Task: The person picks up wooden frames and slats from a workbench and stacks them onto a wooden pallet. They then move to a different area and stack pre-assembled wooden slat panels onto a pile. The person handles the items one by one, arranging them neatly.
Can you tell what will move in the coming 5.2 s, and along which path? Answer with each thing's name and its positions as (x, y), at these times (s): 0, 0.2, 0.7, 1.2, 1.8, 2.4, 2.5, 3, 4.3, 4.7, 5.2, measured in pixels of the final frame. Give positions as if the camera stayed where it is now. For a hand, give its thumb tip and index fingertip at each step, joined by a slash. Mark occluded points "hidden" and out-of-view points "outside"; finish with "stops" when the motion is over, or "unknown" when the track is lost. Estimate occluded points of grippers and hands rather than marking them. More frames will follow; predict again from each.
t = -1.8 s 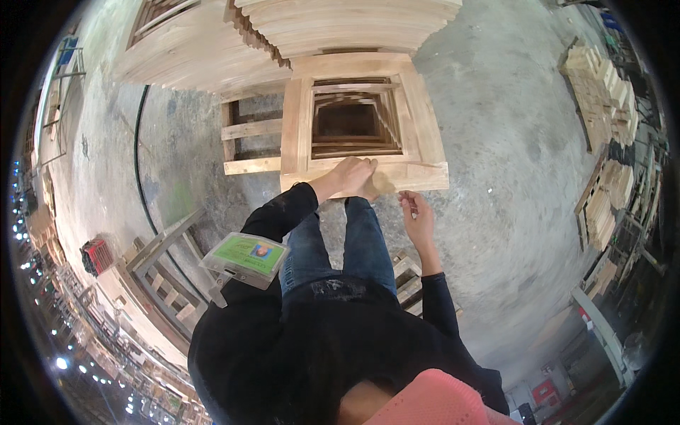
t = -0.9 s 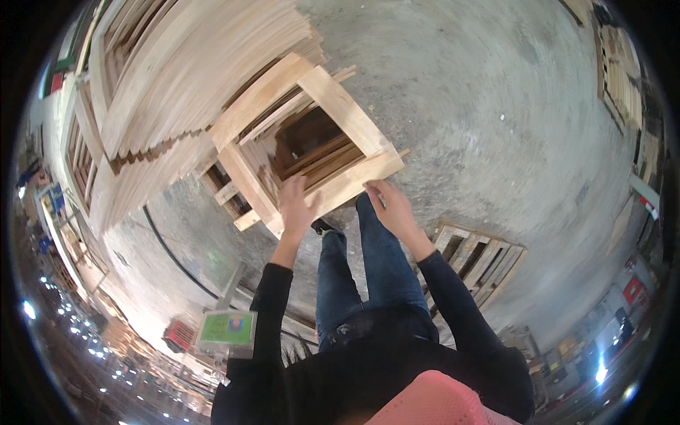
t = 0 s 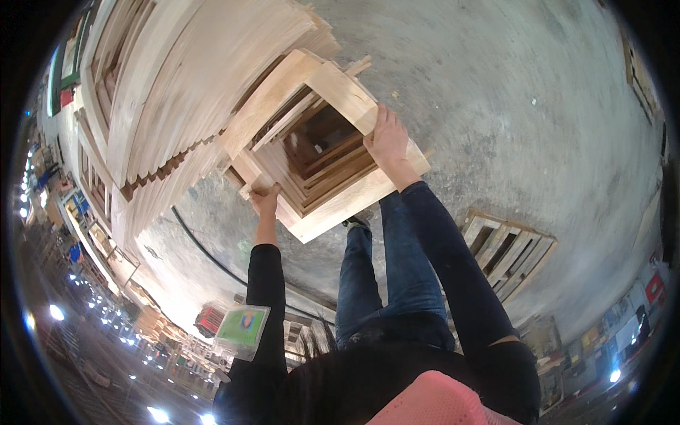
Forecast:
rectangular wooden frame: (322, 145) (314, 146) (307, 153) (274, 201) (274, 201) hidden hidden hidden hidden hidden hidden
left hand: (280, 183)/(253, 185) (281, 182)/(255, 184) (276, 187)/(256, 188) (298, 290)/(300, 288) (343, 339)/(350, 336) (221, 312)/(221, 308) (207, 308)/(207, 304) (195, 303)/(199, 302) (181, 317)/(183, 315) (189, 326)/(190, 324) (203, 335)/(204, 333)
right hand: (369, 134)/(382, 102) (371, 137)/(384, 105) (365, 137)/(376, 110) (305, 201)/(308, 193) (257, 295)/(256, 287) (228, 257)/(229, 256) (209, 261)/(209, 259) (162, 277)/(163, 273) (148, 288)/(148, 286) (167, 302)/(167, 300) (181, 315)/(181, 314)

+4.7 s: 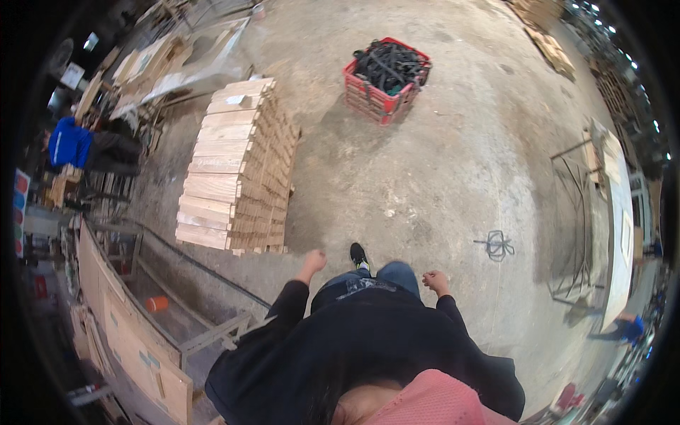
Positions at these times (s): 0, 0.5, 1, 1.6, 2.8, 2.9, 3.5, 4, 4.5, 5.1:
left hand: (327, 254)/(327, 253) (317, 160)/(318, 162) (298, 92)/(298, 96) (266, 53)/(266, 56) (239, 13)/(240, 16) (235, 13)/(236, 15) (205, 25)/(205, 28) (185, 34)/(185, 37) (157, 40)/(156, 42) (152, 57)/(156, 57)
right hand: (423, 270)/(423, 274) (415, 175)/(415, 181) (365, 59)/(364, 61) (336, 32)/(338, 36) outside outside (239, 3)/(242, 2) (178, 30)/(180, 31) (168, 44)/(169, 45) (146, 50)/(147, 51)

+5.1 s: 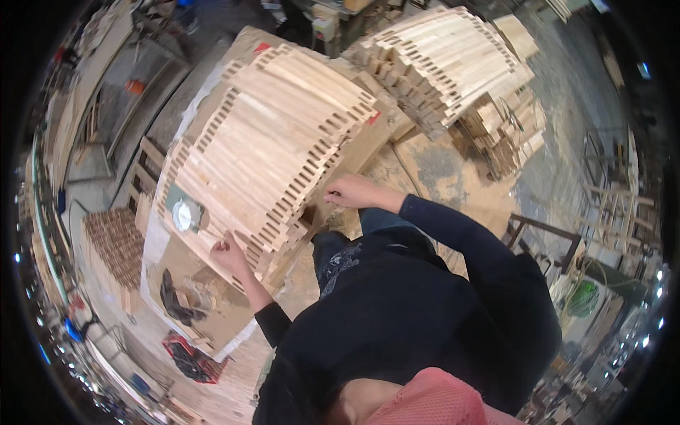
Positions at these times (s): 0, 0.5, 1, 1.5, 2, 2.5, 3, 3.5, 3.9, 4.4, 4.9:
thin glue brush: (202, 228) (208, 232) (214, 239) (232, 220) (259, 187) (302, 146) (298, 150) (267, 164) (247, 178) (269, 162) (262, 166)
white glue cup on green pad: (186, 214) (186, 214) (186, 214) (186, 214) (186, 214) (194, 202) (206, 207) (212, 226) (205, 247) (199, 291) (220, 334)
left hand: (226, 230)/(217, 242) (220, 227)/(220, 238) (222, 237)/(224, 235) (253, 216)/(266, 214) (259, 196)/(266, 189) (169, 196)/(167, 191) (174, 204)/(172, 212) (186, 242)/(189, 234) (189, 269)/(192, 260) (199, 316)/(200, 307) (238, 355)/(237, 348)
right hand: (326, 199)/(331, 197) (327, 198)/(330, 195) (309, 209)/(309, 206) (283, 212)/(254, 214) (280, 190)/(266, 180) (319, 154)/(313, 138) (313, 154)/(307, 139) (286, 164)/(276, 153) (269, 176)/(256, 169) (287, 160)/(278, 155) (277, 161)/(268, 152)

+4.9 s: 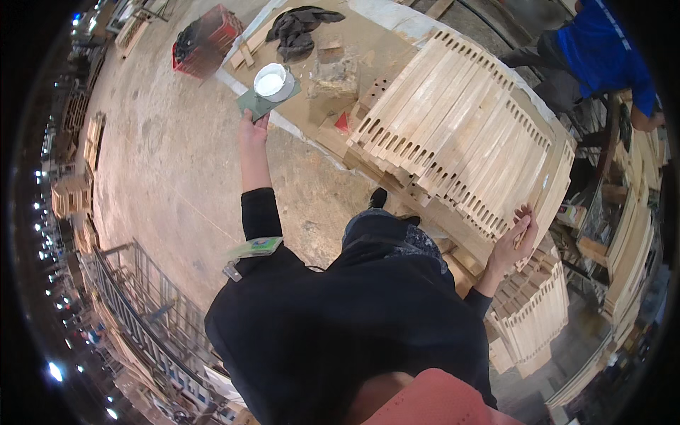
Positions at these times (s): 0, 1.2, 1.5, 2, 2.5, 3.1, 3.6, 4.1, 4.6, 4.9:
thin glue brush: (533, 209) (537, 211) (543, 274) (520, 343) (529, 346) (524, 346) (522, 350) (513, 352) (487, 374) hidden
white glue cup on green pad: (273, 84) (313, 108) stops
left hand: (244, 107)/(251, 105) (272, 112)/(274, 107) (342, 80)/(344, 70) (497, 206)/(505, 204) (498, 332)/(519, 329) (504, 322)/(518, 322) (502, 323)/(525, 321) (508, 329)/(527, 323) (503, 340)/(521, 324) (516, 350)/(512, 344)
right hand: (528, 216)/(531, 205) (526, 221)/(531, 213) (531, 264)/(538, 258) (512, 332)/(522, 332) (511, 343)/(527, 338) (507, 342)/(524, 337) (504, 343)/(521, 341) (509, 347)/(522, 350) (490, 368)/(501, 375) (487, 366)/(497, 374)

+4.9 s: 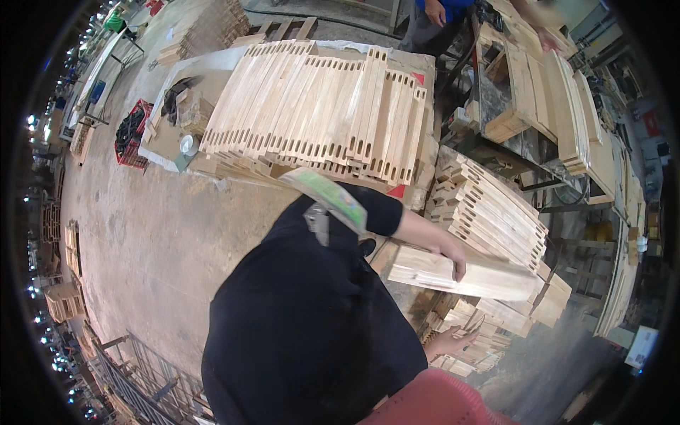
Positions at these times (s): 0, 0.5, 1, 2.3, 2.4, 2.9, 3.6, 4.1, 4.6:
bunch of slotted wooden slats: (463, 275) (328, 81) (265, 86) (267, 92) (267, 92) (275, 88) stops
bunch of slotted wooden slats: hidden hidden hidden (472, 263) (472, 263) (472, 263) (472, 263) (484, 252) (488, 261)
left hand: (460, 281)/(457, 279) (308, 101)/(311, 90) (266, 106)/(237, 92) (269, 114)/(238, 100) (270, 112)/(238, 97) (358, 110)/(352, 63) (472, 243)/(495, 228) (478, 254)/(504, 232) (481, 264)/(475, 255)
right hand: (464, 325)/(483, 330) (470, 289)/(493, 293) (475, 280)/(500, 282) (470, 274)/(494, 273) (468, 271)/(493, 270) (465, 293)/(488, 297) (446, 330)/(465, 336) (442, 326)/(460, 334) (438, 332)/(457, 339)

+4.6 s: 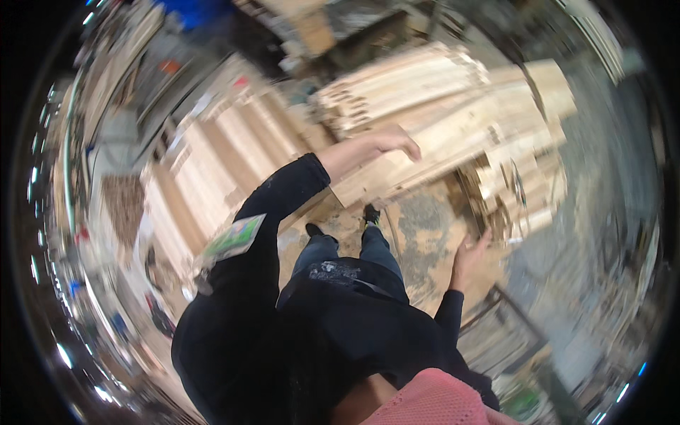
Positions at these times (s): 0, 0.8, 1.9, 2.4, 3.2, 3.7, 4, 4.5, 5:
bunch of slotted wooden slats: (438, 140) (144, 252) (165, 236) stops
bunch of slotted wooden slats: (409, 90) (409, 90) (409, 90) (409, 90) (406, 104) (289, 170) (160, 243) (159, 252) (166, 251)
left hand: (423, 158)/(416, 153) (148, 255)/(147, 245) (179, 182)/(150, 176) (397, 122)/(390, 84) (398, 116)/(396, 95) (280, 197)/(274, 169) (164, 258)/(160, 246) (164, 255)/(157, 262) (164, 255)/(164, 252)
right hand: (469, 235)/(491, 225) (425, 169)/(442, 149) (433, 189)/(452, 172) (469, 239)/(491, 228) (476, 240)/(495, 228) (457, 188)/(475, 172) (419, 158)/(433, 139) (379, 166)/(391, 141) (353, 169)/(360, 144)

